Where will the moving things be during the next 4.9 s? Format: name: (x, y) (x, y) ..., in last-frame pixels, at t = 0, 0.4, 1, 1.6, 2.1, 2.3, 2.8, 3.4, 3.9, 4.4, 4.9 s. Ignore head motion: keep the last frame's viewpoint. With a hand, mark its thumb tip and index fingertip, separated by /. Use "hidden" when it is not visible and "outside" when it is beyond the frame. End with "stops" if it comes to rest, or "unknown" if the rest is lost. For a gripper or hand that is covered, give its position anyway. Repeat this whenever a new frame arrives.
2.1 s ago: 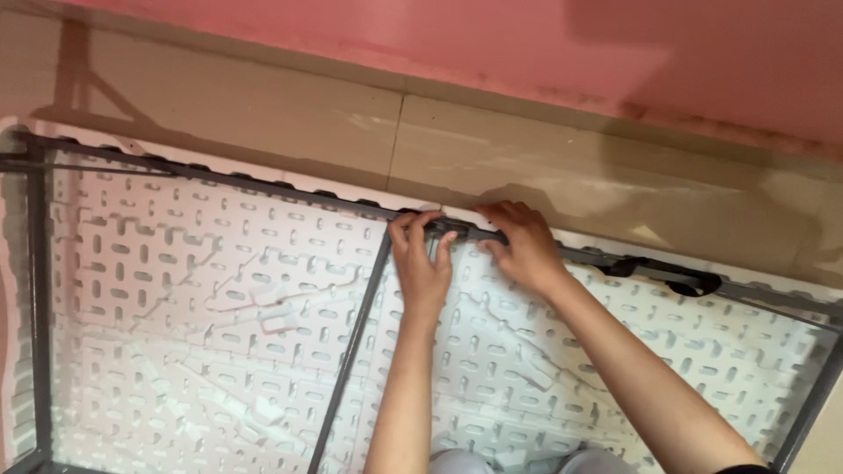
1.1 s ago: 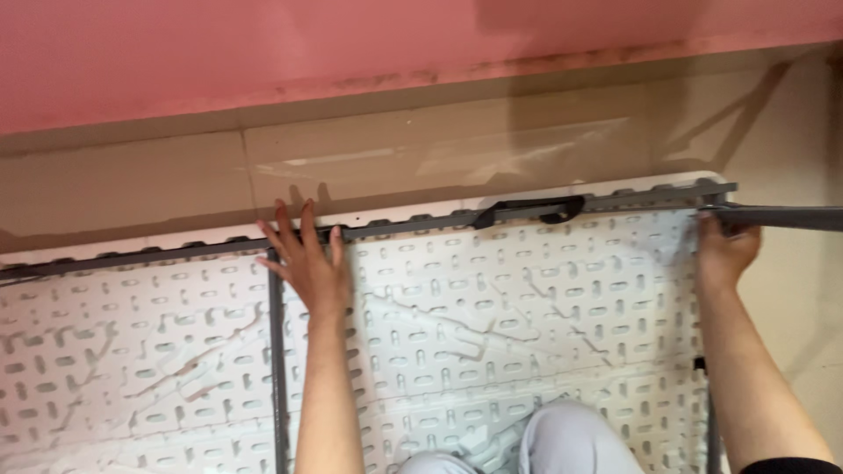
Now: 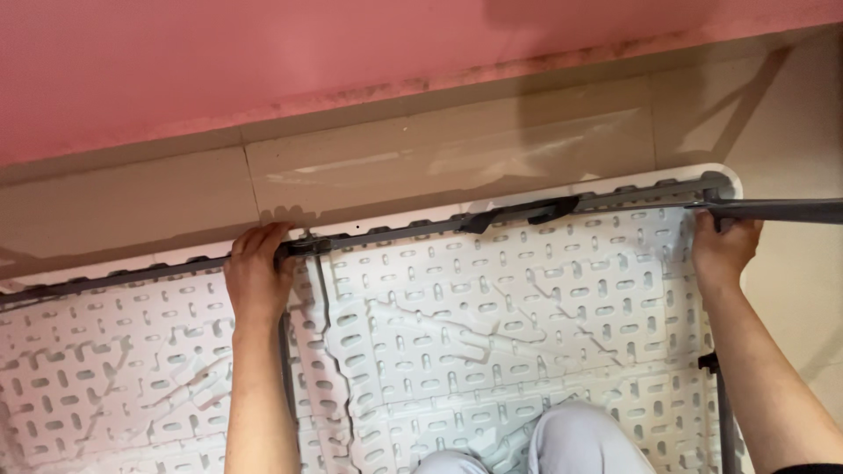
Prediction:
gray metal table frame with legs: (516, 215) (519, 216) (523, 207) (503, 206) (502, 210) (500, 210) (498, 209) (500, 222) (499, 222) (498, 216) (494, 209)
black strap handle: (520, 212) (520, 212) (520, 212) (522, 203) (527, 201) (526, 201) (517, 204) (504, 266) (487, 261) stops
left hand: (290, 258)/(289, 222) (298, 265)/(291, 227) (334, 250)/(309, 212) (504, 211)/(501, 202) (505, 211)/(505, 202) (527, 213)/(516, 195) (525, 200)/(523, 201) (480, 295)/(494, 279) (382, 262)/(383, 244) (377, 250)/(384, 235) (379, 242)/(384, 224)
right hand: (699, 210)/(730, 199) (706, 212)/(733, 205) (709, 205)/(760, 192) (691, 210)/(745, 179) (692, 211)/(744, 178) (688, 213)/(734, 182) (690, 211)/(731, 173) (682, 200)/(710, 181) (650, 231)/(684, 217) (569, 209)/(554, 198) (564, 207)/(557, 193)

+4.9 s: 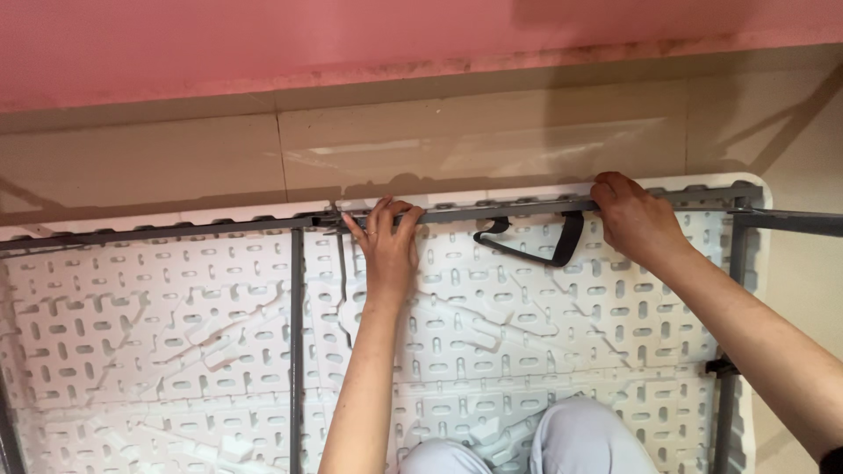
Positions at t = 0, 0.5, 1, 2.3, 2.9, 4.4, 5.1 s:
left hand: (413, 232)/(421, 214) (413, 229)/(420, 212) (418, 233)/(413, 193) (356, 223)/(305, 193) (344, 225)/(297, 195) (386, 186)/(386, 174) (465, 173)/(457, 179)
right hand: (604, 212)/(599, 196) (611, 211)/(601, 203) (584, 219)/(574, 202) (601, 213)/(589, 207) (582, 239)/(582, 215) (728, 235)/(770, 220) (727, 197)/(762, 204)

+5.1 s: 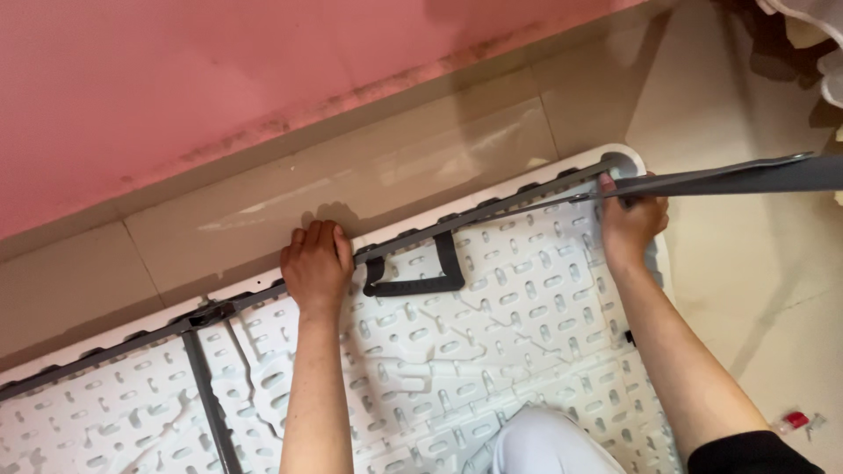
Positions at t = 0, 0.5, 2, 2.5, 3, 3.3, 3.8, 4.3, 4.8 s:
black strap handle: (415, 286) (415, 286) (415, 286) (415, 286) (415, 286) (415, 286) (415, 286) (415, 286) (392, 304)
white plastic folding tabletop: (279, 435) (279, 435) (284, 453) (289, 454) (287, 456) (283, 453) (292, 469) stops
left hand: (335, 226)/(333, 232) (334, 230)/(334, 233) (192, 320)/(177, 311) (198, 322)/(183, 312) (198, 321)/(173, 294) (225, 326)/(209, 302) (191, 325)/(174, 296) (293, 398)/(218, 389) (284, 392)/(249, 373)
right hand: (602, 178)/(634, 176) (603, 184)/(634, 178) (331, 276)/(287, 265) (329, 278)/(285, 266) (324, 280)/(278, 271) (322, 280)/(272, 270) (319, 307)/(269, 276) (290, 368)/(242, 351) (408, 303)/(381, 277)

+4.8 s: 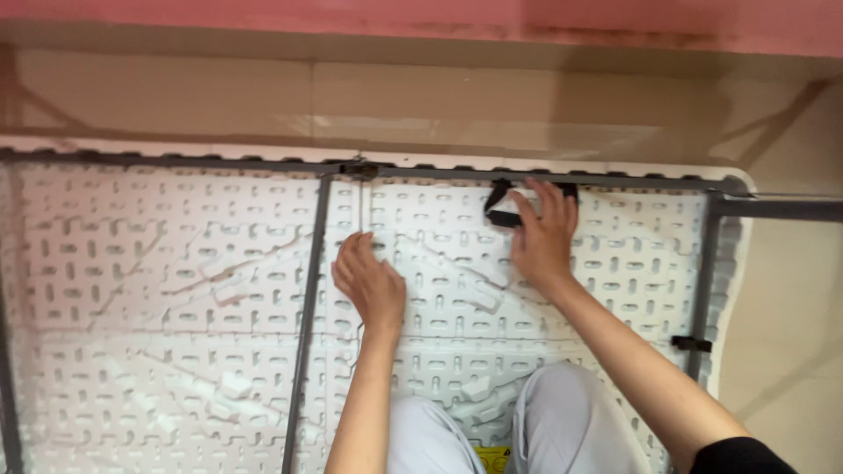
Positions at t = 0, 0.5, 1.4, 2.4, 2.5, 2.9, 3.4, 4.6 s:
gray metal table frame with legs: (540, 178) (540, 178) (537, 188) (559, 185) (561, 185) (587, 180) (582, 178) (578, 183)
black strap handle: (516, 220) (536, 234) stops
left hand: (385, 263)/(369, 233) (506, 239)/(514, 220) (711, 199)/(689, 203) (717, 202)/(696, 204) (714, 206)/(693, 205) (716, 200)/(690, 203) (625, 218)/(649, 181) (499, 339)/(441, 254)
right hand: (520, 229)/(511, 196) (559, 250)/(556, 238) (810, 193)/(743, 206) (801, 181)/(749, 201) (770, 189)/(737, 202) outside outside (633, 301)/(660, 267)

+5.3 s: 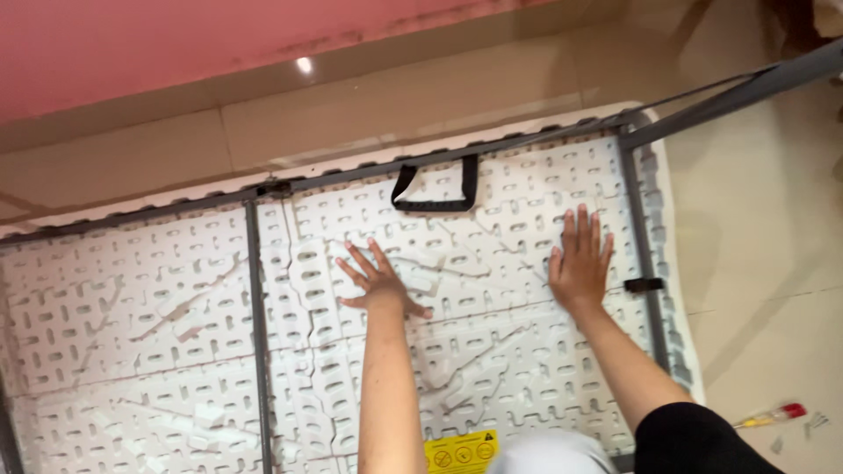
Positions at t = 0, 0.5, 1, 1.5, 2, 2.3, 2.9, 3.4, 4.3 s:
gray metal rod: (262, 362) (262, 362) (271, 362) (267, 369) (310, 382) (314, 384) (311, 385) (311, 381) (306, 391)
left hand: (433, 315)/(366, 240) (422, 288)/(369, 219) (274, 362)/(249, 356) (283, 383)/(271, 367) (331, 395)/(322, 375) (334, 397)/(328, 379) (333, 397)/(325, 379) (333, 397)/(324, 380) outside
right hand: (554, 248)/(569, 211) (553, 231)/(567, 197) (493, 299)/(486, 269) (399, 407)/(384, 385) outside/(342, 461) outside/(348, 466) outside/(345, 464) outside/(347, 456) outside

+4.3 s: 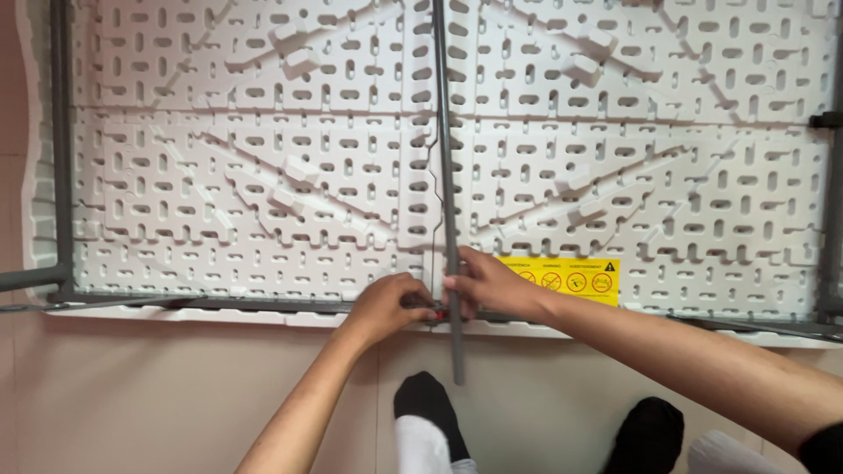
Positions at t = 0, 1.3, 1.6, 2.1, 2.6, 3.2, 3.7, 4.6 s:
gray metal rod: (445, 151) (529, 95) (506, 84) (464, 103) (455, 114) (444, 114) (440, 116) (423, 117)
left hand: (430, 318)/(425, 306) (445, 318)/(433, 305) (434, 309)/(435, 298) (424, 298)/(422, 278) (423, 305)/(420, 290) (425, 305)/(421, 291) (434, 306)/(425, 297) (390, 322)/(392, 285)
right hand: (446, 281)/(444, 273) (530, 210)/(534, 215) (484, 195)/(494, 189) (438, 212)/(444, 210) (440, 219)/(443, 215) (433, 221)/(437, 216) (426, 223)/(444, 214) (487, 311)/(497, 297)

